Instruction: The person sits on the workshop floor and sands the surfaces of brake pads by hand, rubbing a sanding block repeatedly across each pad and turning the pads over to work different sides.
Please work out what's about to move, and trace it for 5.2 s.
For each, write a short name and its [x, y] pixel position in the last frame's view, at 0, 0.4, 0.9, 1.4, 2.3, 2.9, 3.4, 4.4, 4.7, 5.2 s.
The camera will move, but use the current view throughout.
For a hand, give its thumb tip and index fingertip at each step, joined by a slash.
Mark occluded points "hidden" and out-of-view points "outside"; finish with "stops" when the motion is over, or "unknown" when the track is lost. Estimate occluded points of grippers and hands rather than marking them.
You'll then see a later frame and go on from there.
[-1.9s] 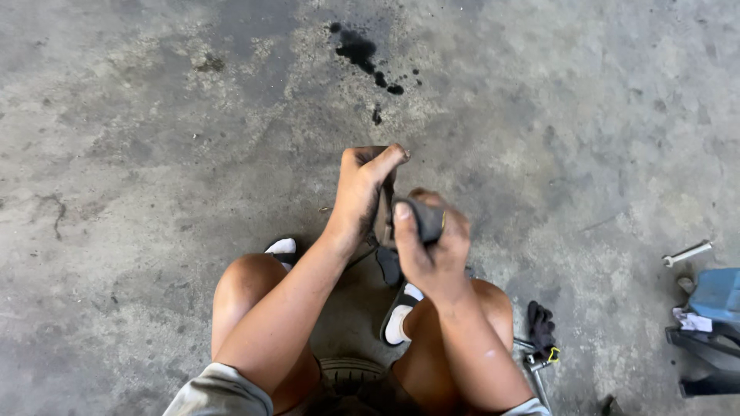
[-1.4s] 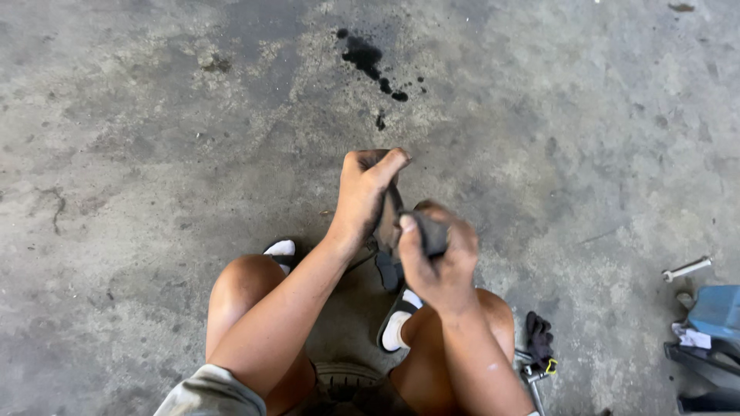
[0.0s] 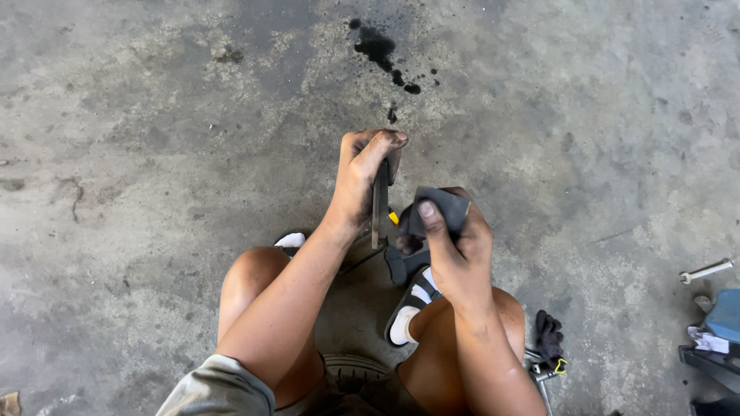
gray brake pad: [380, 196] [390, 199] [401, 207] [403, 205] [396, 200] [397, 200] [396, 203] [394, 201] [396, 199] [399, 210]
folded dark gray sandpaper: [441, 211] [427, 243] [442, 237] [448, 229] [436, 235] [440, 231] [430, 237] [429, 238] [430, 239] [445, 230]
left hand: [394, 135]/[400, 161] [397, 134]/[405, 154] [414, 145]/[396, 174] [413, 141]/[400, 177] [405, 136]/[393, 169] [406, 137]/[393, 170] [412, 142]/[408, 170] [410, 143]/[402, 174] [414, 142]/[402, 174] [412, 145]/[395, 175]
right hand: [427, 206]/[420, 203] [403, 235]/[404, 240] [421, 224]/[426, 225] [424, 217]/[430, 217] [411, 225]/[423, 223] [413, 222]/[420, 222] [409, 225]/[410, 231] [408, 226]/[406, 234] [413, 226]/[413, 232] [420, 222]/[421, 231]

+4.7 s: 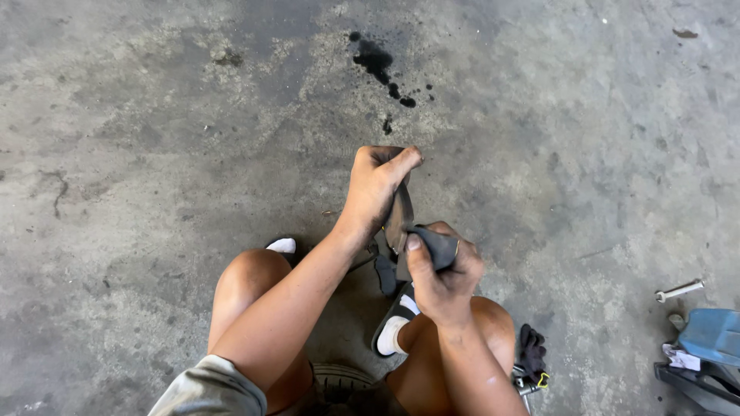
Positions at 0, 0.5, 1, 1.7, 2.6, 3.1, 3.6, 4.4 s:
gray brake pad: [399, 209] [401, 220] [396, 216] [395, 218] [398, 220] stops
folded dark gray sandpaper: [434, 248] [448, 241] [443, 239] [434, 246] [441, 244] [455, 233] [439, 247] [444, 246]
right hand: [417, 236]/[416, 241] [424, 231]/[424, 241] [416, 234]/[417, 239] [415, 231]/[416, 233] [420, 225]/[426, 233] [426, 223]/[431, 223] [418, 234]/[425, 232] [428, 229]/[439, 228]

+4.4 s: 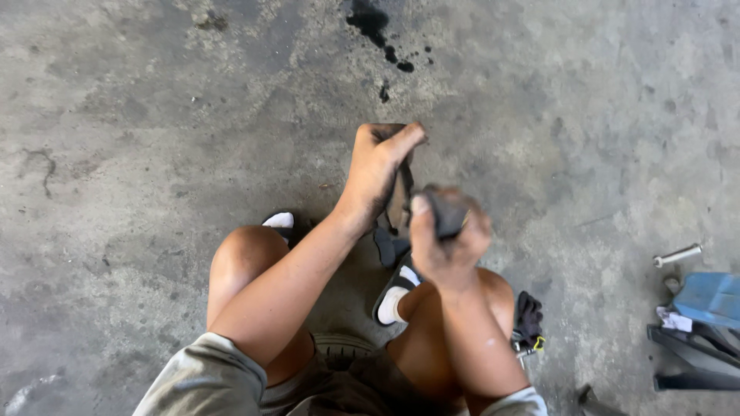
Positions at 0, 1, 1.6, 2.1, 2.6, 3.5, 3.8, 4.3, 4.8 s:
gray brake pad: [399, 191] [398, 173] [369, 157] [404, 203] [426, 185] [383, 149] [383, 150] [387, 162] [384, 165]
folded dark gray sandpaper: [442, 215] [436, 211] [448, 196] [428, 209] [448, 206] [427, 190] [422, 193] [423, 187] [408, 191]
left hand: [420, 127]/[405, 158] [416, 114]/[407, 132] [381, 105]/[379, 141] [418, 150]/[401, 157] [431, 121]/[445, 132] [367, 90]/[377, 99] [372, 91]/[383, 97] [379, 109]/[393, 126] [375, 114]/[391, 134]
right hand: [425, 197]/[436, 197] [416, 201]/[430, 197] [434, 187]/[430, 198] [421, 212]/[399, 221] [434, 212]/[422, 190] [409, 182]/[412, 183] [402, 189]/[402, 190] [408, 178]/[408, 176] [393, 177]/[405, 185]

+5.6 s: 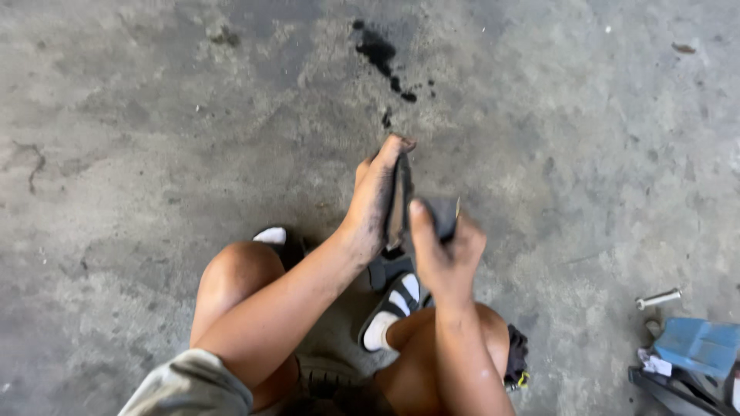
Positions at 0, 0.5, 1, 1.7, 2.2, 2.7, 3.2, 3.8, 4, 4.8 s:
gray brake pad: [399, 196] [395, 198] [406, 203] [403, 199] [404, 202] [399, 200] [395, 200] [393, 196] [373, 185] [426, 214]
folded dark gray sandpaper: [437, 217] [431, 227] [445, 206] [442, 226] [444, 219] [442, 217] [420, 239] [423, 235] [422, 256] [510, 235]
left hand: [398, 138]/[412, 150] [399, 144]/[411, 158] [409, 147]/[413, 150] [406, 148]/[414, 157] [405, 145]/[413, 154] [391, 146]/[407, 160] [389, 153]/[407, 165] [382, 150]/[399, 167] [379, 129]/[375, 159] [438, 167]/[474, 187]
right hand: [417, 207]/[418, 219] [419, 211]/[415, 213] [428, 203]/[424, 214] [429, 215]/[424, 220] [427, 212]/[425, 225] [417, 211]/[419, 231] [410, 221]/[414, 228] [404, 221]/[404, 233] [406, 243]/[411, 255] [497, 233]/[508, 226]

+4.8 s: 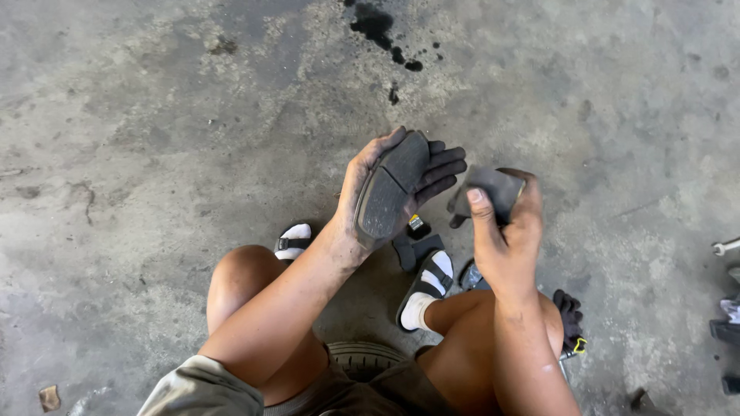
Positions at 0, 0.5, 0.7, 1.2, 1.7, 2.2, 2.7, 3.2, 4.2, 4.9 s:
gray brake pad: [392, 185] [391, 199] [386, 192] [385, 185] [398, 207] [400, 209] [403, 208] [415, 195] [412, 204] [407, 237]
folded dark gray sandpaper: [490, 193] [482, 200] [466, 199] [467, 190] [486, 198] [486, 197] [484, 194] [471, 204] [458, 190] [427, 251]
left hand: [395, 132]/[440, 147] [398, 144]/[422, 155] [396, 136]/[410, 141] [364, 136]/[407, 138] [402, 149]/[431, 178] [401, 154]/[426, 159] [399, 141]/[431, 178] [405, 151]/[417, 173] [405, 195]/[425, 172] [399, 263]/[413, 212]
right hand: [474, 193]/[487, 183] [482, 200]/[489, 188] [466, 201]/[466, 188] [469, 186]/[467, 179] [489, 196]/[489, 191] [487, 195]/[487, 186] [489, 190]/[483, 190] [462, 203]/[476, 195] [457, 206]/[463, 199] [426, 273]/[439, 267]

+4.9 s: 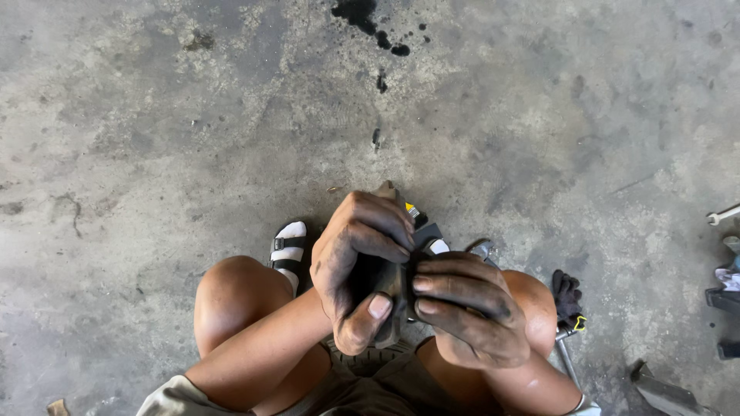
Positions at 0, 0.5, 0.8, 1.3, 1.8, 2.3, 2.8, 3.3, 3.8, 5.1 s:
gray brake pad: [391, 281] [387, 287] [387, 291] [389, 288] [364, 242] [369, 238] [368, 241] [380, 239] [435, 272] [440, 285]
folded dark gray sandpaper: [415, 284] [411, 298] [411, 309] [406, 312] [492, 198] [466, 219] [464, 213] [467, 209] [462, 212] [458, 215]
left hand: [383, 310]/[397, 252] [381, 319]/[397, 257] [384, 321]/[398, 263] [381, 313]/[394, 258] [359, 231]/[372, 211] [359, 220]/[376, 205] [360, 226]/[377, 211] [356, 179]/[396, 202] [450, 237]/[452, 230] [450, 243]/[455, 241]
right hand: [415, 306]/[427, 301] [415, 324]/[421, 309] [415, 342]/[415, 323] [401, 329]/[404, 319] [499, 200]/[489, 182] [475, 221]/[467, 219] [464, 224]/[453, 204] [478, 208]/[453, 193] [477, 214]/[456, 202] [473, 210]/[453, 216]

